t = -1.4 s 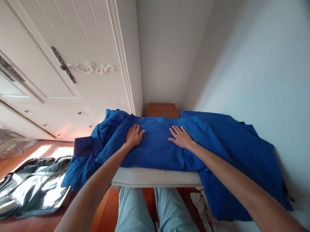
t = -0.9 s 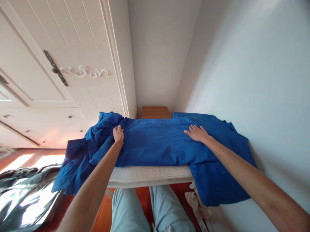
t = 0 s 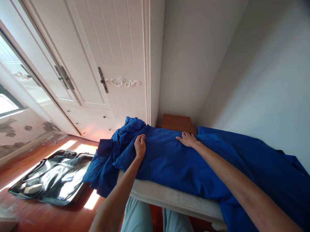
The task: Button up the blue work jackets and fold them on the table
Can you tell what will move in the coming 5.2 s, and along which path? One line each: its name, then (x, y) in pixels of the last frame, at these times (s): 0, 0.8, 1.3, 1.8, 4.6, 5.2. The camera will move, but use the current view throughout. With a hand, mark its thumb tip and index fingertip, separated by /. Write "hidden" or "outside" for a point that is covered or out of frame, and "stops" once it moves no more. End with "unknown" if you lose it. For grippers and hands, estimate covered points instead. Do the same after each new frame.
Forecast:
blue work jacket: (167, 158) (161, 159) (171, 164) (174, 161) (173, 162) (175, 163)
left hand: (142, 136)/(145, 135) (132, 163)/(131, 165) (131, 160)/(130, 159) (155, 178)/(157, 174) (135, 171)/(132, 164) (132, 170)/(129, 163)
right hand: (176, 137)/(181, 132) (147, 134)/(148, 131) (148, 122)/(148, 122) (159, 124)/(159, 123) unknown

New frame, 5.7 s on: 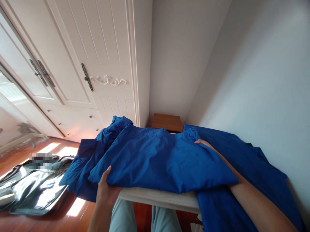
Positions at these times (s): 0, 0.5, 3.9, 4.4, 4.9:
blue work jacket: (162, 161) (166, 159) hidden (232, 176) (227, 173)

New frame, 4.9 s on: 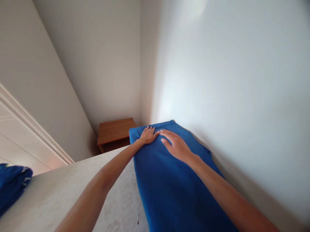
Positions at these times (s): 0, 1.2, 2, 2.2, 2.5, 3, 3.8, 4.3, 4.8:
blue work jacket: (174, 177) (180, 206) outside outside outside hidden hidden hidden hidden
blue work jacket: (11, 184) (11, 184) (11, 184) (11, 184) (11, 184) (11, 184) outside outside outside
left hand: (158, 131)/(155, 128) (153, 144)/(150, 138) (171, 169)/(165, 153) (171, 169)/(165, 154) (172, 180)/(167, 162) (156, 169)/(160, 165) outside outside unknown
right hand: (163, 141)/(159, 136) (162, 158)/(159, 147) (194, 163)/(192, 150) (197, 166)/(194, 151) (222, 225)/(216, 199) outside outside outside (86, 160)/(93, 157)

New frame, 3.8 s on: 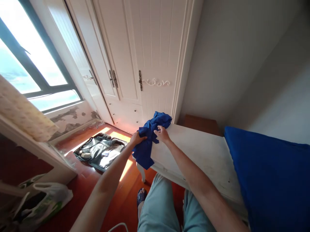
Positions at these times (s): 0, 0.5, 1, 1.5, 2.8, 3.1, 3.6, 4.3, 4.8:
blue work jacket: (149, 135) (160, 145) (175, 145) (178, 156) (190, 166) (188, 167) (187, 168) (181, 150) (184, 160)
left hand: (146, 136)/(141, 131) (159, 143)/(155, 148) (156, 136)/(153, 144) (175, 129)/(165, 123) (196, 144)/(188, 133) (181, 142)/(183, 137) (198, 158)/(190, 143) (139, 115)/(138, 111) (174, 136)/(175, 131)
right hand: (155, 131)/(158, 127) (158, 128)/(159, 126) (205, 123)/(207, 124) (184, 149)/(183, 128) (196, 126)/(195, 119) (191, 148)/(187, 142) (197, 153)/(203, 143) (239, 117)/(239, 117) (202, 142)/(198, 138)

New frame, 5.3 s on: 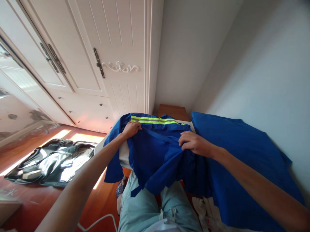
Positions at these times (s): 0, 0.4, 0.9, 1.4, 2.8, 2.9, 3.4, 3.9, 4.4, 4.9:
blue work jacket: (157, 151) (154, 149) (153, 148) (154, 140) (160, 137) (160, 137) (158, 136) stops
left hand: (141, 127)/(141, 128) (144, 122)/(146, 122) (149, 143)/(147, 135) (155, 127)/(154, 121) (165, 151)/(163, 154) (163, 151)/(161, 155) (163, 154)/(162, 154) (169, 155)/(166, 156) (164, 154)/(164, 158) (166, 155)/(168, 155)
right hand: (185, 143)/(182, 151) (173, 155)/(167, 153) (163, 155)/(161, 144) (167, 131)/(168, 125) (168, 156)/(169, 150) (168, 156)/(170, 150) (168, 155)/(164, 151) (169, 150)/(166, 150) stops

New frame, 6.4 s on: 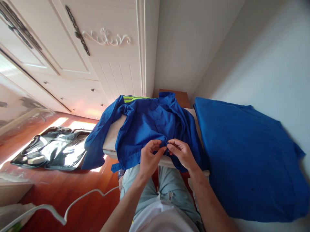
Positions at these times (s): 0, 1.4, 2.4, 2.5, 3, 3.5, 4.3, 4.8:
left hand: (167, 148)/(162, 144) (161, 149)/(158, 149) (143, 159)/(141, 153) (151, 149)/(154, 143) (157, 146)/(157, 140) (157, 139)/(159, 139) (158, 138)/(159, 139) (161, 142)/(160, 139)
right hand: (168, 145)/(166, 145) (166, 144)/(163, 144) (177, 148)/(174, 146) (177, 145)/(172, 140) (160, 142)/(157, 144) (159, 142)/(158, 141) (163, 138)/(160, 140) (161, 138)/(159, 139)

